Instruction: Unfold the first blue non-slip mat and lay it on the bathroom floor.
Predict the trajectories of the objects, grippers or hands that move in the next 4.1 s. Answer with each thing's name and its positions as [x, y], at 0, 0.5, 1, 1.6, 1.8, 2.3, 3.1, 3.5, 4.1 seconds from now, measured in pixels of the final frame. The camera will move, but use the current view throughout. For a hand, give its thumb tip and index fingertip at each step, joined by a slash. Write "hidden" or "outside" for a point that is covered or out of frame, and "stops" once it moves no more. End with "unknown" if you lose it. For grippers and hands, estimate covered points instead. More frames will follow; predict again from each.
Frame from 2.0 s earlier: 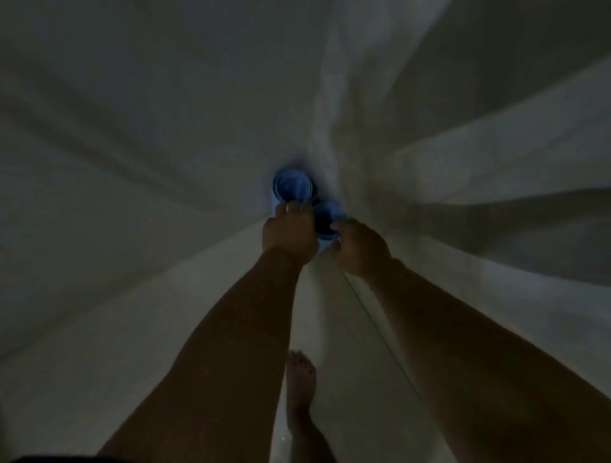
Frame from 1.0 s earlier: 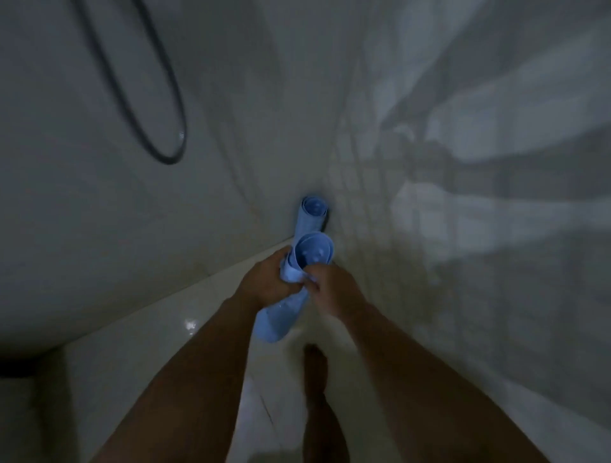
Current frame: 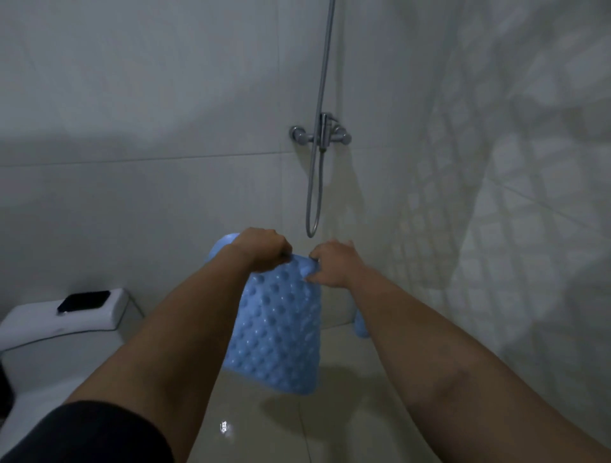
blue non-slip bath mat: [274, 320] [278, 313] [263, 354] outside [266, 418] stops
left hand: [291, 256]/[289, 257] [242, 238]/[244, 238] [208, 312]/[212, 310] [204, 376]/[204, 380] [221, 342]/[223, 334] [247, 375]/[245, 366] [261, 460]/[250, 441] [258, 422]/[246, 407] [258, 409]/[248, 391]
right hand: [306, 277]/[313, 269] [326, 314]/[330, 303] [347, 355]/[348, 361] [327, 362]/[328, 364] [301, 326]/[297, 323] [286, 366]/[290, 362] [283, 450]/[294, 435] [275, 414]/[288, 396] [275, 400]/[288, 384]

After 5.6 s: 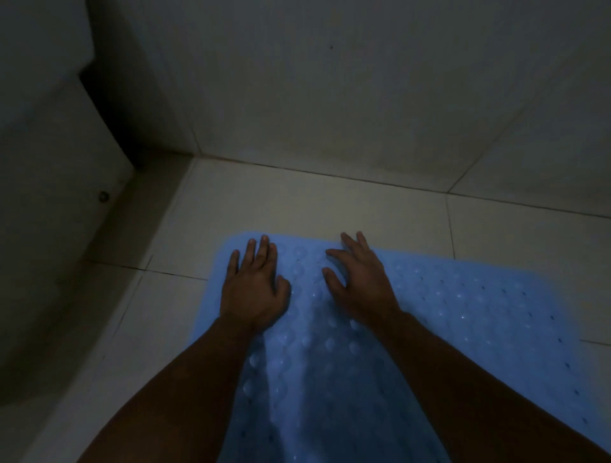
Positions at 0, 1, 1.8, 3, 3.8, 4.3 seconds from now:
left hand: [286, 276]/[272, 243] [238, 244]/[229, 218] [376, 297]/[352, 257] [342, 249]/[326, 223] [454, 304]/[433, 269] [441, 285]/[431, 257]
right hand: [326, 269]/[328, 251] [271, 265]/[294, 242] [419, 271]/[412, 258] [374, 265]/[383, 254] [496, 285]/[488, 270] [447, 299]/[455, 275]

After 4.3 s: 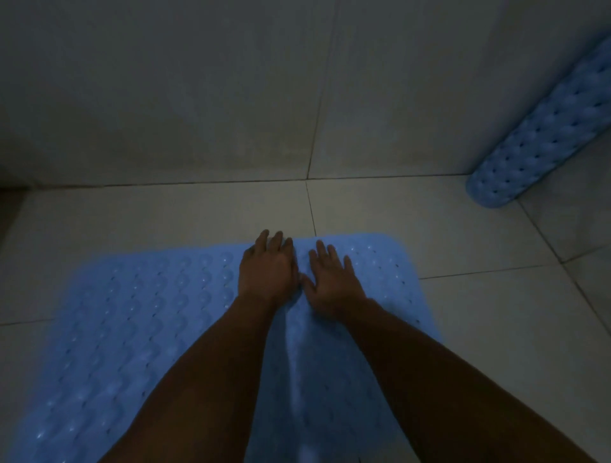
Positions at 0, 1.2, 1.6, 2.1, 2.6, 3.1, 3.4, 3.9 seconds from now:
left hand: [292, 262]/[285, 240] [382, 284]/[359, 248] [366, 245]/[356, 239] [345, 274]/[339, 249] [338, 259]/[335, 233] [333, 287]/[328, 266] [354, 293]/[350, 268] [390, 321]/[370, 280]
right hand: [303, 273]/[313, 251] [400, 248]/[394, 242] [381, 257]/[377, 242] [354, 283]/[374, 246] [371, 265]/[378, 247] [360, 307]/[379, 269] [386, 255]/[384, 261] [399, 243]/[395, 243]

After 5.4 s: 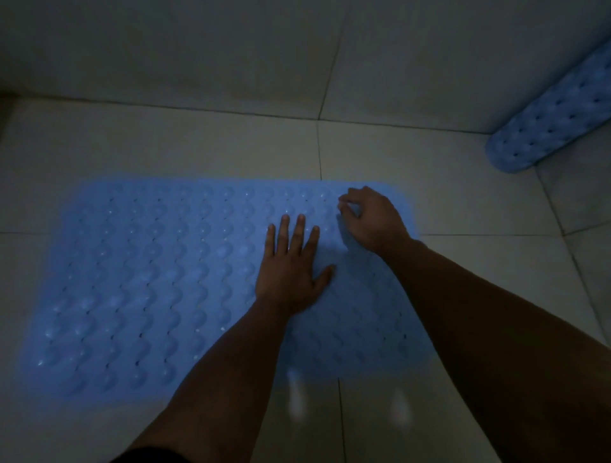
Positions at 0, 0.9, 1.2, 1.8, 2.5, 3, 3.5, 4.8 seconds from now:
left hand: [330, 267]/[311, 228] [212, 231]/[217, 212] [211, 241]/[212, 221] [274, 263]/[255, 223] [171, 225]/[179, 210] [131, 244]/[131, 219] [209, 261]/[188, 220] [58, 251]/[58, 231]
right hand: [341, 206]/[341, 202] [238, 254]/[264, 224] [233, 260]/[264, 222] [271, 191]/[274, 191] [210, 212]/[217, 207] [159, 270]/[195, 226] [195, 185]/[201, 155] [90, 280]/[136, 229]

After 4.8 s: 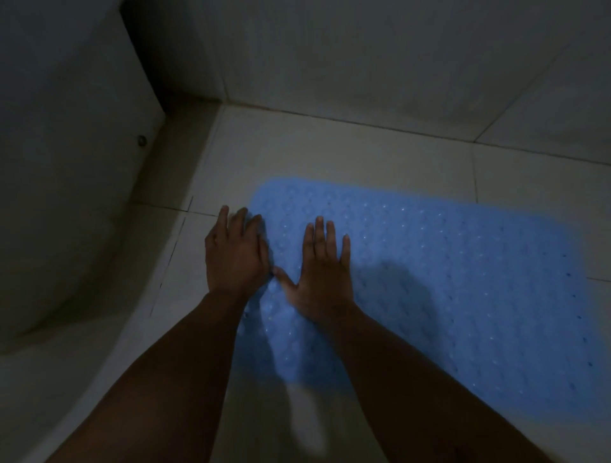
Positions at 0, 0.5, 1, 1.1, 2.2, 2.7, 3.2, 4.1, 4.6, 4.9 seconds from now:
left hand: [261, 238]/[255, 219] [327, 252]/[311, 218] [334, 263]/[315, 221] [322, 244]/[313, 221] [251, 248]/[250, 221] [327, 295]/[311, 251] [293, 247]/[293, 238] [327, 262]/[328, 240] [400, 298]/[382, 256] [408, 298]/[386, 254]
right hand: [279, 266]/[313, 227] [340, 195]/[337, 183] [358, 208]/[350, 202] [348, 203]/[342, 199] [290, 200]/[291, 184] [364, 247]/[353, 234] [331, 277]/[330, 257] [362, 235]/[366, 219] [409, 252]/[405, 243] [430, 253]/[425, 250]

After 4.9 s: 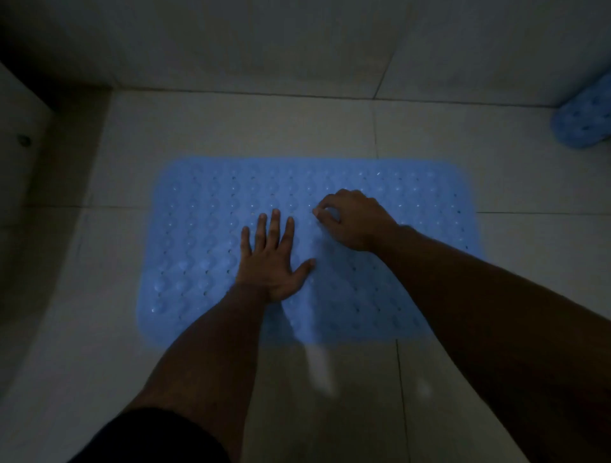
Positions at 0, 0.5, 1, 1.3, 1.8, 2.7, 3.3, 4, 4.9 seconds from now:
left hand: [309, 256]/[289, 218] [275, 231]/[274, 214] [265, 220]/[264, 201] [350, 244]/[347, 223] [383, 270]/[371, 230] [356, 230]/[350, 210] [435, 251]/[427, 219] [455, 271]/[439, 238] [416, 247]/[410, 226]
right hand: [317, 211]/[320, 209] [286, 261]/[306, 223] [290, 240]/[306, 213] [370, 203]/[370, 192] [389, 218]/[386, 203] [368, 260]/[392, 227] [451, 207]/[445, 200] [475, 230]/[466, 234] [434, 262]/[445, 237]

